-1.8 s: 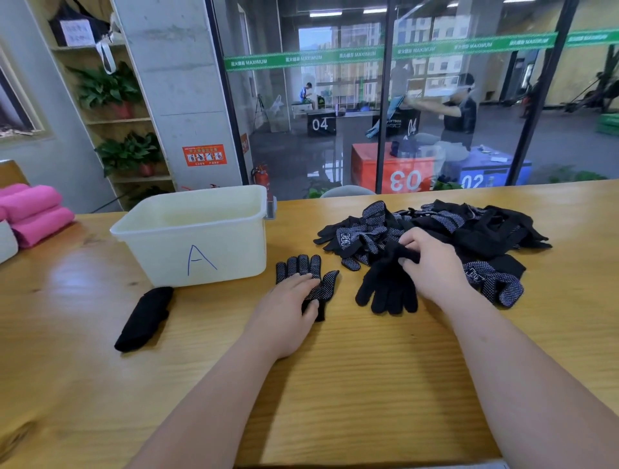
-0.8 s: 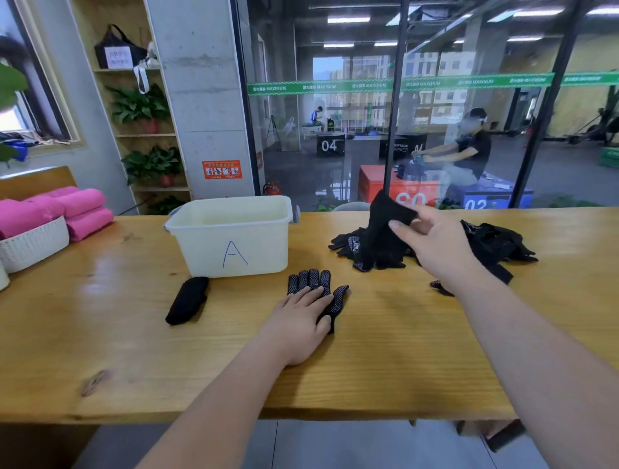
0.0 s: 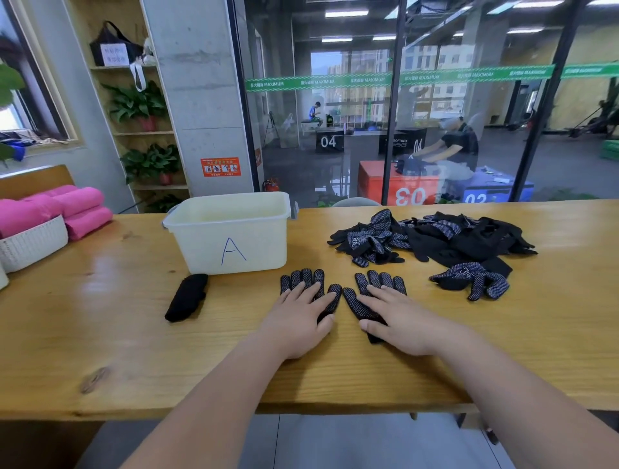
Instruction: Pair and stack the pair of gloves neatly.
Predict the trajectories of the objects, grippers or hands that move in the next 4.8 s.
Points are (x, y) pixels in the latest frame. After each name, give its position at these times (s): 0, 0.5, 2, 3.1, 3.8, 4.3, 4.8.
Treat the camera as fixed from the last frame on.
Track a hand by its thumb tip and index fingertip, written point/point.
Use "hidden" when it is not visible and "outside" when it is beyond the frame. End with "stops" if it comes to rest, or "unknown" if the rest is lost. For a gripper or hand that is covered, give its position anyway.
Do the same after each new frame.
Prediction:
black dotted glove: (308, 290) (308, 288) (311, 301) (372, 275) (381, 233) (365, 279) (365, 292)
left hand: (333, 311)/(333, 288) (333, 290)/(315, 267) (319, 295)/(318, 298) (344, 309)/(336, 286) (357, 323)/(343, 294) (355, 321)/(344, 294) (357, 323)/(338, 273)
right hand: (359, 318)/(359, 291) (349, 289)/(357, 269) (358, 310)/(355, 304) (392, 247)/(382, 241) (393, 209)/(385, 195) (377, 295)/(371, 288) (371, 322)/(365, 316)

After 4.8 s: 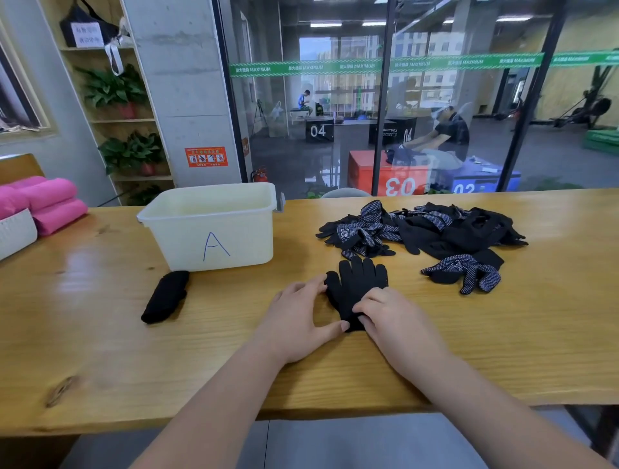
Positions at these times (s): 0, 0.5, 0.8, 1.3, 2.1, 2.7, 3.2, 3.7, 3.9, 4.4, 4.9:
black dotted glove: (355, 288) (353, 291) (351, 297) (338, 302) (341, 299) (341, 293) (339, 290) (345, 297) (345, 296) (343, 292) (343, 299)
left hand: (347, 321)/(327, 269) (345, 310)/(338, 287) (348, 318)/(338, 289) (312, 281)/(312, 278) (331, 309)/(318, 284) (337, 317)/(331, 311) (327, 311)/(329, 306) (328, 308)/(320, 299) (328, 307)/(333, 303) (328, 304)/(332, 297) (324, 298)/(327, 283)
right hand: (361, 319)/(355, 313) (359, 296)/(353, 294) (345, 279)/(353, 258) (313, 287)/(325, 262) (354, 317)/(351, 294) (352, 323)/(355, 320) (351, 324)/(352, 308) (355, 306)/(361, 289) (357, 307)/(357, 300) (356, 309)/(351, 291) (361, 296)/(358, 282)

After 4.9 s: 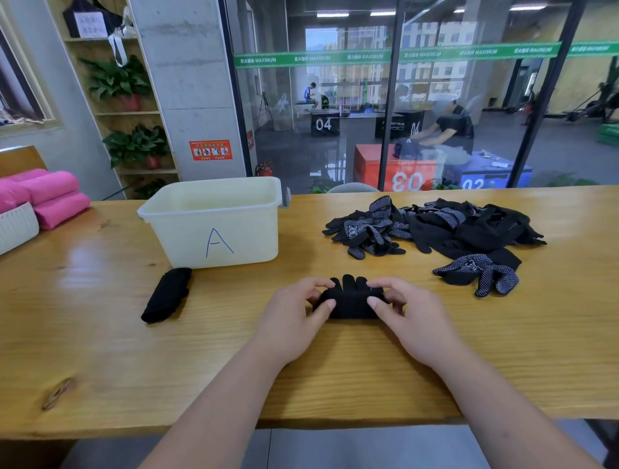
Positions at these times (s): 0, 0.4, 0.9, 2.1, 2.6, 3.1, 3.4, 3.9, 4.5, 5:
black dotted glove: (352, 301) (350, 299) (351, 296) (343, 314) (329, 316) (266, 308) (230, 305) (188, 293) (174, 289) (172, 289)
rolled black glove pair: (166, 295) (166, 295) (166, 295) (166, 295) (166, 295) (166, 295) (172, 285) (167, 283) (156, 284) (155, 282)
left hand: (331, 300)/(335, 284) (328, 298)/(336, 293) (333, 300)/(334, 289) (316, 290)/(320, 279) (308, 290)/(312, 279) (226, 298)/(228, 283) (179, 299)/(174, 280) (163, 298)/(166, 285) (142, 297)/(143, 283) (152, 290)/(146, 277)
right hand: (371, 298)/(368, 283) (375, 303)/(366, 297) (373, 299)/(364, 277) (347, 318)/(340, 284) (333, 317)/(327, 284) (266, 310)/(269, 278) (230, 306)/(235, 275) (185, 297)/(195, 269) (183, 291)/(182, 273) (179, 287)/(185, 267)

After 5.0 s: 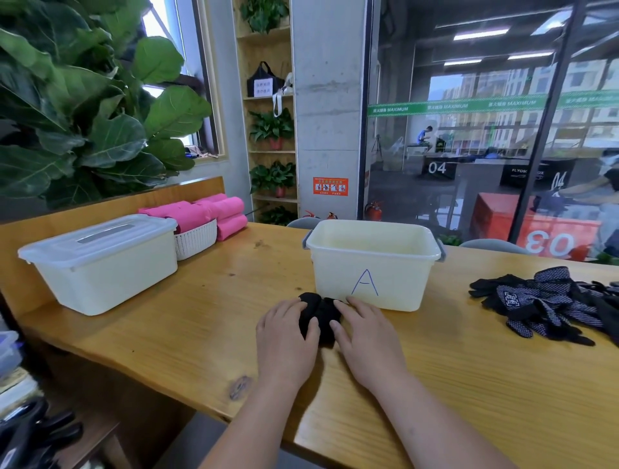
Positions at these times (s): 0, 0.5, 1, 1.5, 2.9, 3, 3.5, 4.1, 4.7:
black dotted glove: outside outside outside outside (599, 377) (584, 367) (596, 363) stops
black dotted glove: (522, 306) (522, 306) (522, 306) (522, 306) (522, 306) (522, 306) (521, 302) (510, 309) (469, 299)
left hand: (312, 317)/(306, 302) (350, 343)/(345, 331) (517, 385)/(499, 360) (598, 389)/(575, 361) (591, 393)/(578, 378) (589, 392)/(574, 375) (547, 341)/(529, 302) (535, 337)/(520, 319) (505, 326)/(490, 301)
right hand: (334, 320)/(337, 300) (396, 350)/(404, 316) (535, 393)/(542, 353) outside outside outside outside/(618, 380) stops

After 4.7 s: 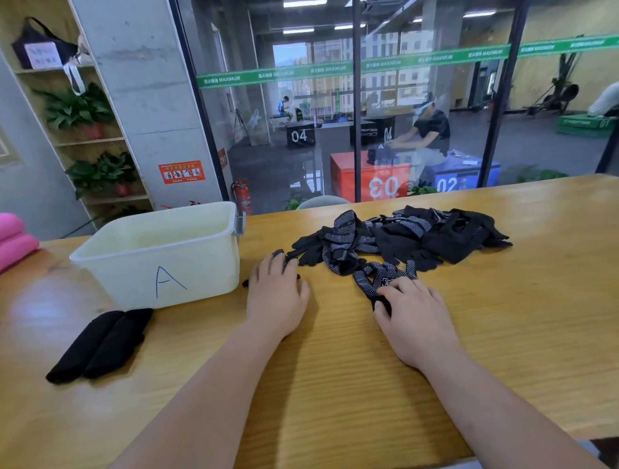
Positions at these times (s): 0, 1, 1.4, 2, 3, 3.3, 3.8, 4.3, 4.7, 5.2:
black dotted glove: (381, 280) (373, 309) (374, 307) (362, 314) (361, 327) (359, 341) (354, 352) (346, 345) (328, 391) (302, 454)
black dotted glove: (340, 259) (325, 302) (325, 304) (284, 279) (302, 338) (297, 343) (282, 360) (276, 358) (263, 374) (245, 380)
left hand: (303, 279)/(294, 259) (307, 297)/(292, 318) (312, 304)/(309, 302) (268, 239)/(280, 234) (319, 330)/(318, 316) (307, 337)/(309, 328) (303, 348)/(289, 309) (304, 336)/(279, 304) (291, 354)/(267, 314) (275, 358)/(272, 321)
right hand: (380, 299)/(380, 290) (377, 305)/(375, 314) (378, 302)/(371, 308) (375, 308)/(365, 309) (365, 319)/(360, 304) (356, 326)/(359, 318) (351, 338)/(346, 307) (330, 319)/(341, 289) (319, 352)/(330, 308) (314, 360)/(307, 328)

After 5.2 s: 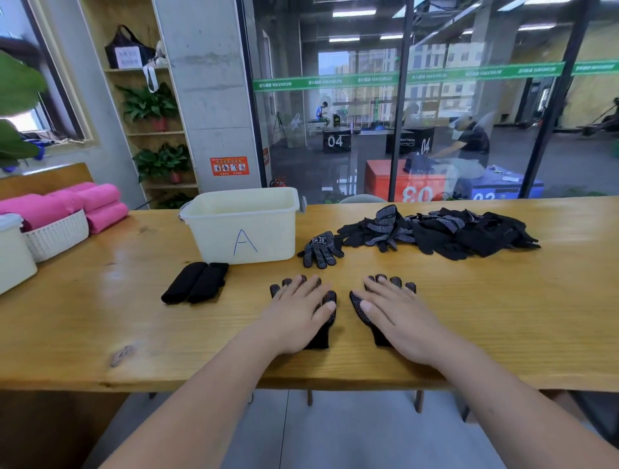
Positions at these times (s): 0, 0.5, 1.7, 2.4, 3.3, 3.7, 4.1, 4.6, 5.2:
black dotted glove: (380, 309) (378, 308) (375, 286) (375, 286) (375, 286) hidden hidden hidden hidden
black dotted glove: (310, 312) (309, 310) (378, 315) (384, 256) (373, 286) stops
left hand: (332, 302)/(328, 279) (316, 313)/(319, 312) (366, 295)/(363, 301) (355, 304)/(347, 282) (361, 310)/(343, 284) (363, 319)/(343, 276) (364, 319)/(340, 265) (364, 319)/(340, 267) (361, 317)/(344, 274)
right hand: (364, 303)/(356, 285) (382, 313)/(374, 309) (382, 313)/(382, 313) (401, 221)/(393, 214) (381, 301)/(373, 296) (387, 308)/(377, 300) (389, 312)/(380, 305) (384, 308)/(380, 301) (383, 314)/(376, 314)

